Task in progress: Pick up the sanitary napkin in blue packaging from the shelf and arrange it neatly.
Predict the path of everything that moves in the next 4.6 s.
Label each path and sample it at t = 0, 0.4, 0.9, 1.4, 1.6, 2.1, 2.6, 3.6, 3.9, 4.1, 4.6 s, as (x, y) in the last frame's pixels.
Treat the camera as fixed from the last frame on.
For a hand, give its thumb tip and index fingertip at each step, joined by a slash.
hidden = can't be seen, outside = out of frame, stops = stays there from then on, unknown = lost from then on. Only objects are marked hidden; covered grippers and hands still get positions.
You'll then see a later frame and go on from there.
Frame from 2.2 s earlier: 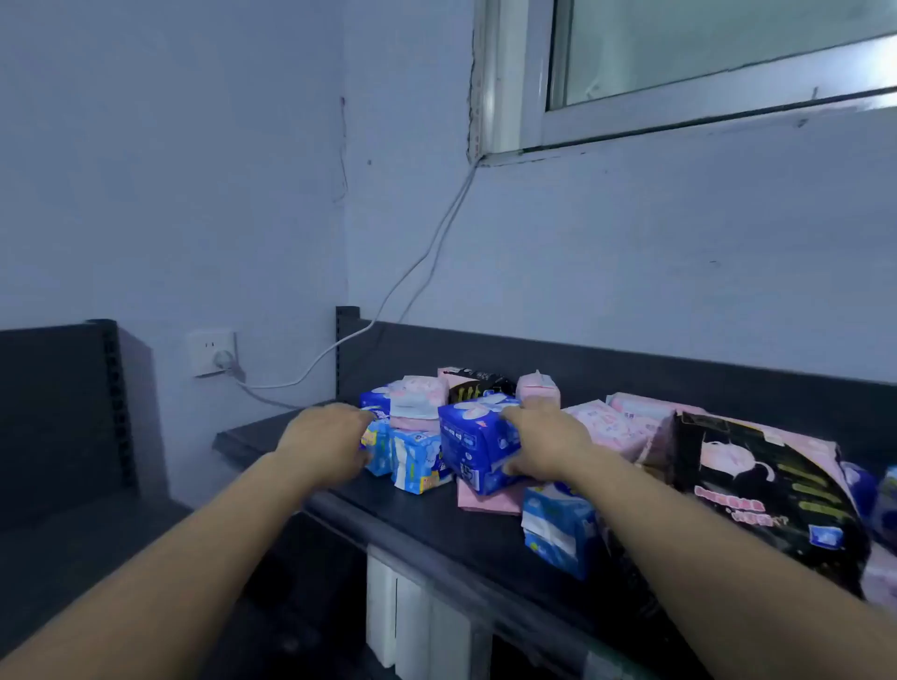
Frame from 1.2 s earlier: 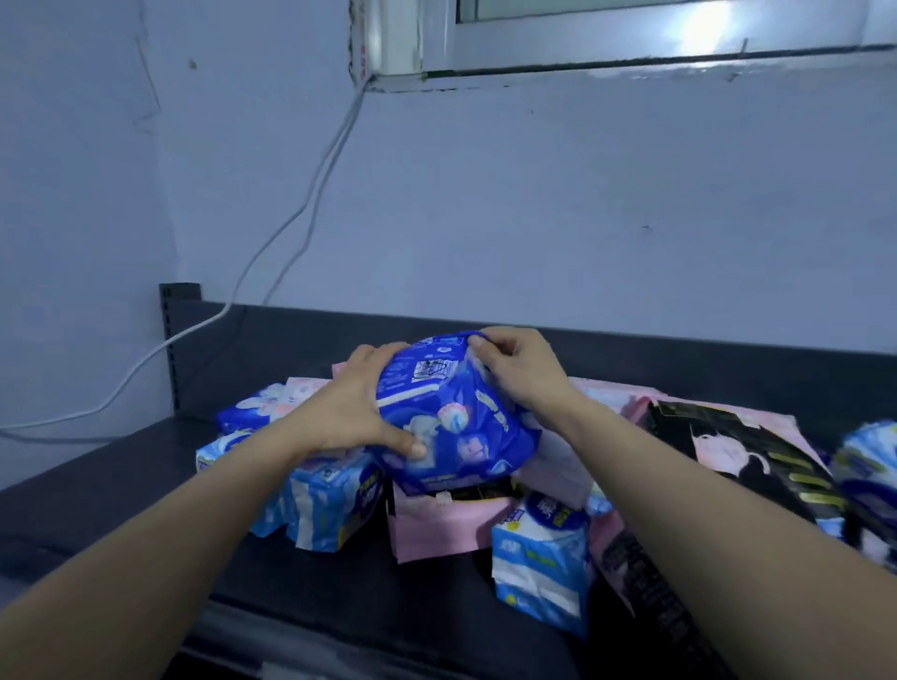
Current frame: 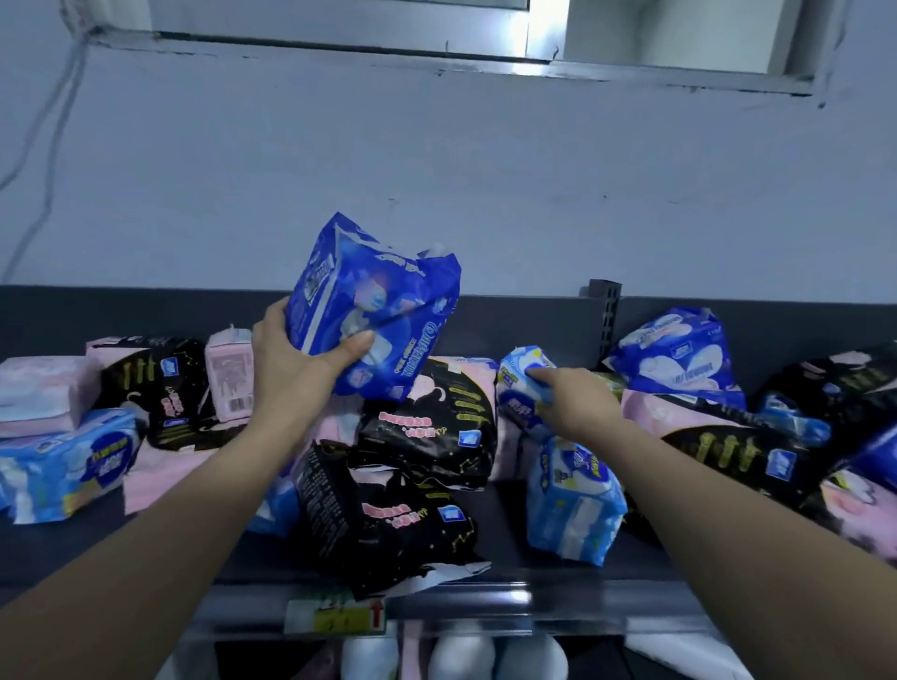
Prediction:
dark blue sanitary napkin pack: (376, 311) (393, 298) (394, 310) (446, 323) (487, 344) (558, 350) (591, 352) (586, 339) (584, 309) (552, 276) (123, 343)
dark blue sanitary napkin pack: hidden hidden (451, 366) (495, 267) (516, 262) (588, 273) (606, 269) (542, 268) (514, 268) (466, 232) outside
dark blue sanitary napkin pack: (676, 359) (676, 359) (676, 359) (676, 359) (676, 359) (676, 359) (675, 362) (679, 349) (668, 294) (638, 254) (355, 293)
dark blue sanitary napkin pack: hidden hidden hidden hidden hidden hidden (702, 409) (764, 379) (798, 284) (771, 245) (523, 244)
light blue sanitary napkin pack: (526, 388) (498, 388) (567, 405) (567, 405) (567, 405) (567, 405) (567, 405) (567, 405) (567, 405) (567, 405) hidden
left hand: (374, 333)/(309, 297) (390, 311)/(329, 282) (385, 311)/(354, 289) (435, 326)/(425, 277) (501, 340)/(491, 263) (594, 321)/(538, 312) (607, 318)/(557, 321) (583, 296)/(536, 328) (565, 267)/(538, 310) (534, 230)/(498, 276) (6, 257)/outside
right hand: (548, 398)/(528, 364) (492, 373)/(490, 355) (484, 360)/(489, 375) (519, 282)/(529, 299) (549, 284)/(557, 299) (622, 287)/(615, 297) (701, 359)/(710, 335) (766, 332)/(768, 336) (765, 275)/(749, 265) (727, 237)/(720, 225) (471, 245)/(448, 226)

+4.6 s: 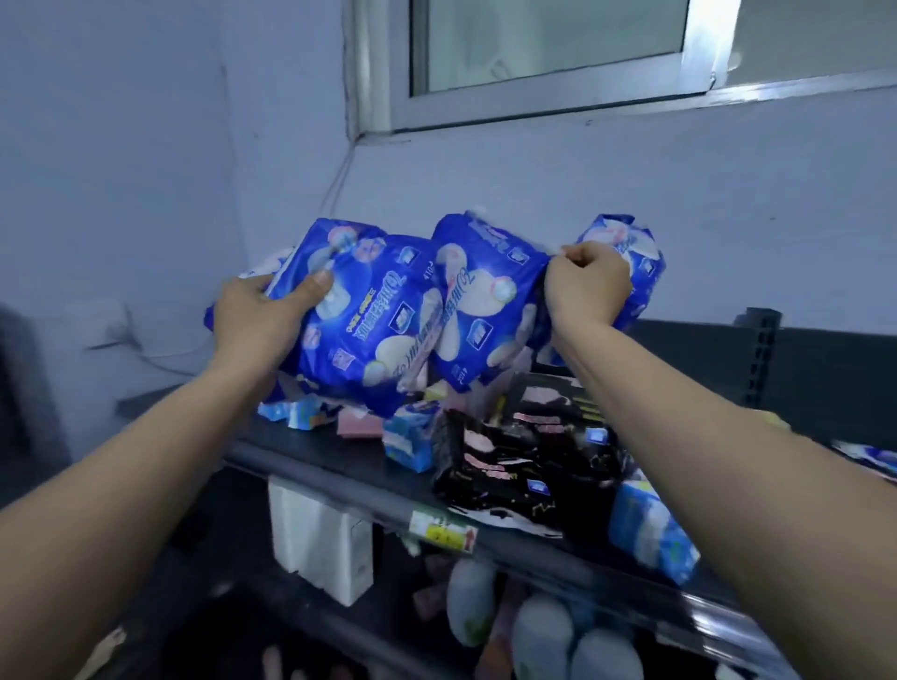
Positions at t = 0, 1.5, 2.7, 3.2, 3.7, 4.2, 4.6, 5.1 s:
dark blue sanitary napkin pack: (624, 266) outside hidden hidden hidden hidden hidden hidden

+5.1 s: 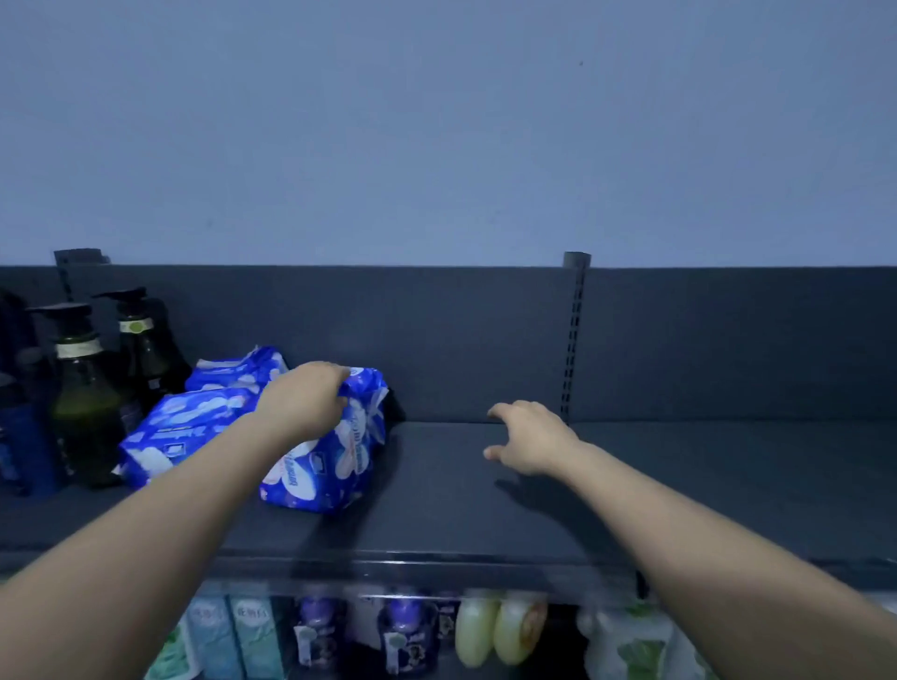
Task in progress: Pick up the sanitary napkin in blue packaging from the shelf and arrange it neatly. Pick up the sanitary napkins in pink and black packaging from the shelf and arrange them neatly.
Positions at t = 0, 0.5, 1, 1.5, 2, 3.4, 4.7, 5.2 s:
dark blue sanitary napkin pack: (322, 460) (297, 438) hidden hidden hidden hidden hidden hidden
left hand: (337, 392)/(334, 383) (503, 432)/(503, 405) (703, 541)/(705, 496) outside unknown
right hand: (483, 445)/(489, 406) (678, 504)/(690, 459) outside unknown

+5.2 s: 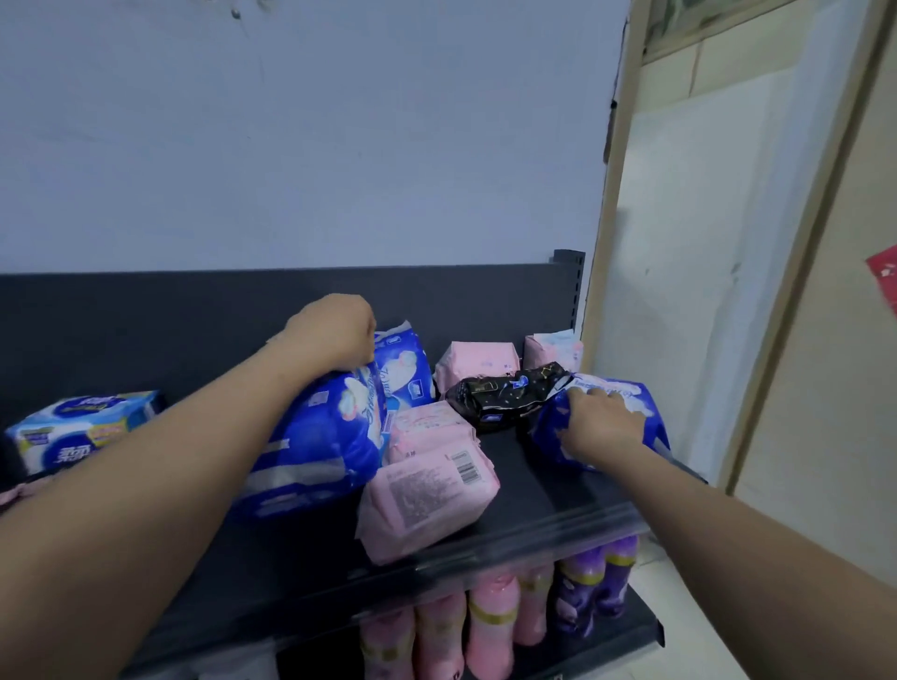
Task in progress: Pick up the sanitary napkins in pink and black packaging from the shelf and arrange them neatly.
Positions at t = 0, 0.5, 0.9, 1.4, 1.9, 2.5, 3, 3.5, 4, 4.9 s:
dark blue sanitary napkin pack: (315, 442) (354, 427) (357, 424) (323, 397) (207, 360) outside outside hidden hidden hidden
dark blue sanitary napkin pack: (399, 372) (419, 376) (419, 383) (391, 307) (242, 225) outside outside hidden hidden hidden
dark blue sanitary napkin pack: (603, 421) (598, 422) (596, 423) (562, 416) (420, 362) (250, 435) (3, 538) outside hidden hidden
left hand: (356, 351)/(360, 356) (400, 361)/(416, 351) (399, 374)/(400, 367) (339, 301)/(335, 305) (178, 218)/(171, 230) outside unknown
right hand: (569, 431)/(575, 400) (555, 397)/(563, 387) (560, 398)/(566, 393) (559, 357)/(550, 350) (430, 280)/(432, 287) (245, 323)/(248, 339) outside outside unknown

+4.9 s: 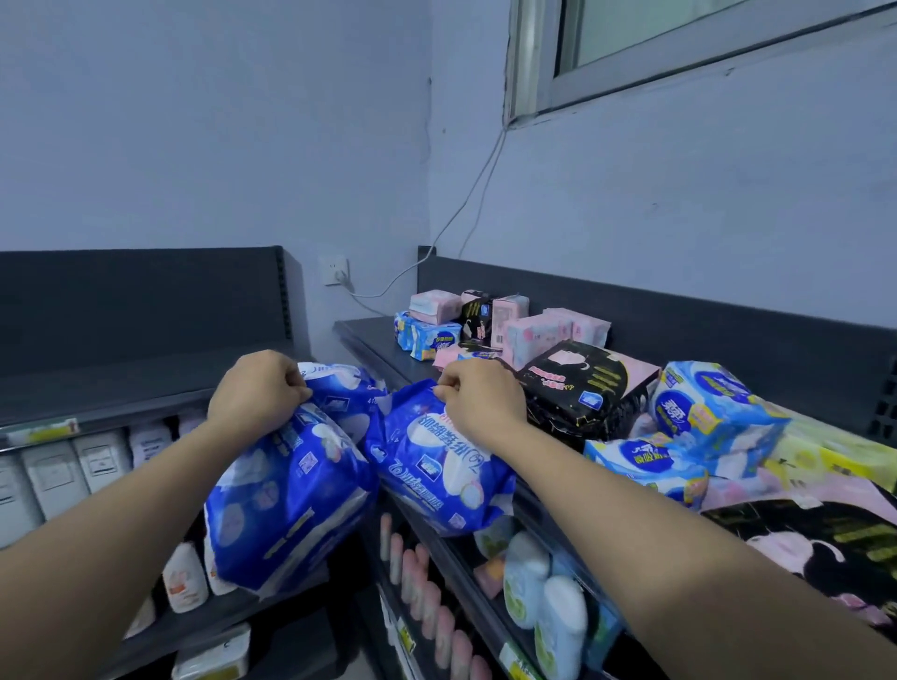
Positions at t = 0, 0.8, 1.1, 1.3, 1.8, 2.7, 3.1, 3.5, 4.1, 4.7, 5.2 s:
dark blue sanitary napkin pack: (290, 498) (44, 542) outside outside outside outside outside outside outside outside outside
dark blue sanitary napkin pack: (341, 395) (73, 407) outside outside outside outside outside outside outside outside outside
dark blue sanitary napkin pack: (440, 460) (214, 446) (68, 449) outside outside outside outside outside outside outside outside
left hand: (302, 388)/(296, 397) (28, 409)/(20, 421) outside outside outside outside outside outside outside outside outside
right hand: (438, 382)/(441, 391) (198, 375)/(203, 385) (44, 375)/(52, 385) outside outside outside outside outside outside outside outside

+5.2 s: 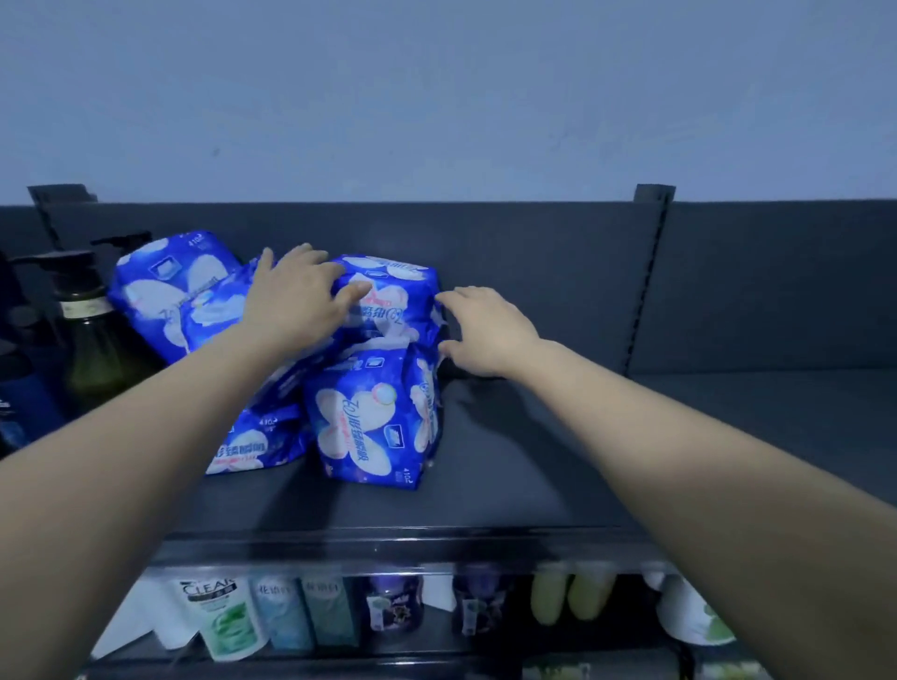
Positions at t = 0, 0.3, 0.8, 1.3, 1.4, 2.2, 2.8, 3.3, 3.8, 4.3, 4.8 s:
left hand: (362, 278)/(334, 295) (414, 302)/(384, 309) (619, 351)/(590, 315) outside outside outside outside outside outside outside outside
right hand: (440, 342)/(441, 302) (490, 355)/(491, 308) (732, 400)/(729, 351) outside outside unknown

